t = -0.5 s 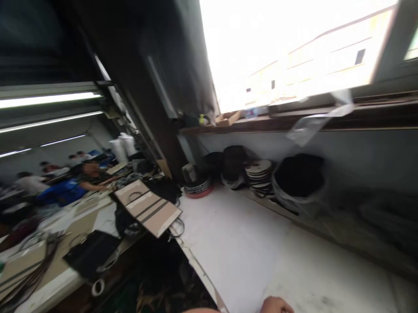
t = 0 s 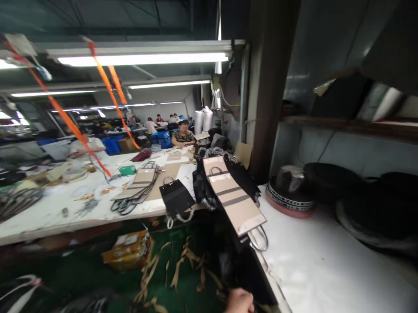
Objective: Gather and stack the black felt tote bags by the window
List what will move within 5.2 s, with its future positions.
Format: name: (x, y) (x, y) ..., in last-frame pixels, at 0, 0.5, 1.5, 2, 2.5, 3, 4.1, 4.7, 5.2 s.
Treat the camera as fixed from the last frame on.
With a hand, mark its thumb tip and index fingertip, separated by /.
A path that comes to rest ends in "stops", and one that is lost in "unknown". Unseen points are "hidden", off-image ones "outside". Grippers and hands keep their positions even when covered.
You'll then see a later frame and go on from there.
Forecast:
bunch of black felt tote bags with beige backing: (235, 202) (235, 201) (216, 171) (217, 164) (234, 168) (230, 169) (231, 172) (230, 166) (224, 159)
left hand: (256, 289)/(255, 299) (230, 220)/(228, 222) (206, 169)/(203, 167) (215, 158)/(215, 159) (217, 167)/(218, 167) (218, 168)/(221, 173) unknown

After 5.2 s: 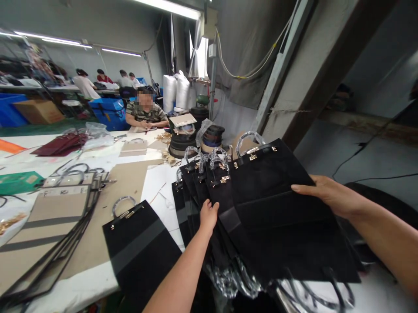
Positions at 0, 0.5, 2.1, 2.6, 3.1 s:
bunch of black felt tote bags with beige backing: (284, 213) (244, 218) (258, 230) (266, 229) (255, 222)
left hand: (219, 202)/(211, 199) (221, 200)/(215, 197) (237, 195)/(227, 197) (228, 199)/(236, 203) (241, 201)/(241, 205)

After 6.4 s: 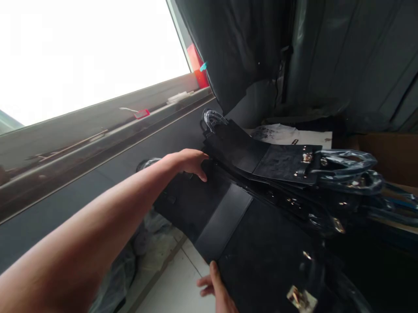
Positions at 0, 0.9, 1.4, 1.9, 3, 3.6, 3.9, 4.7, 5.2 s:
bunch of black felt tote bags with beige backing: (227, 222) outside stops
left hand: (205, 180)/(210, 162) (213, 297)/(209, 286) unknown

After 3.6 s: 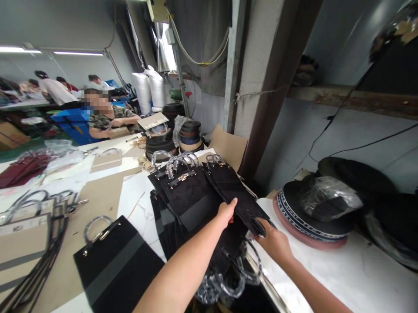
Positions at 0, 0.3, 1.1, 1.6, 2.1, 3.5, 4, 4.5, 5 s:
bunch of black felt tote bags with beige backing: (236, 193) (242, 187) (263, 213) (221, 210) (210, 224) outside outside outside hidden
left hand: (235, 198)/(235, 207) (248, 188)/(248, 199) (247, 205)/(242, 197) (194, 214)/(190, 202) (182, 214)/(172, 211) outside outside outside outside
right hand: (256, 233)/(258, 220) (264, 219)/(268, 209) (285, 212)/(288, 206) (223, 185)/(225, 185) (208, 200)/(214, 200) unknown

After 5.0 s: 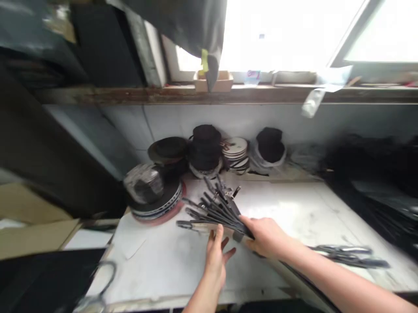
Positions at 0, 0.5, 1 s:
bunch of black felt tote bags with beige backing: (261, 239) (275, 224) outside
right hand: (250, 243)/(239, 223) (264, 239)/(261, 231) outside

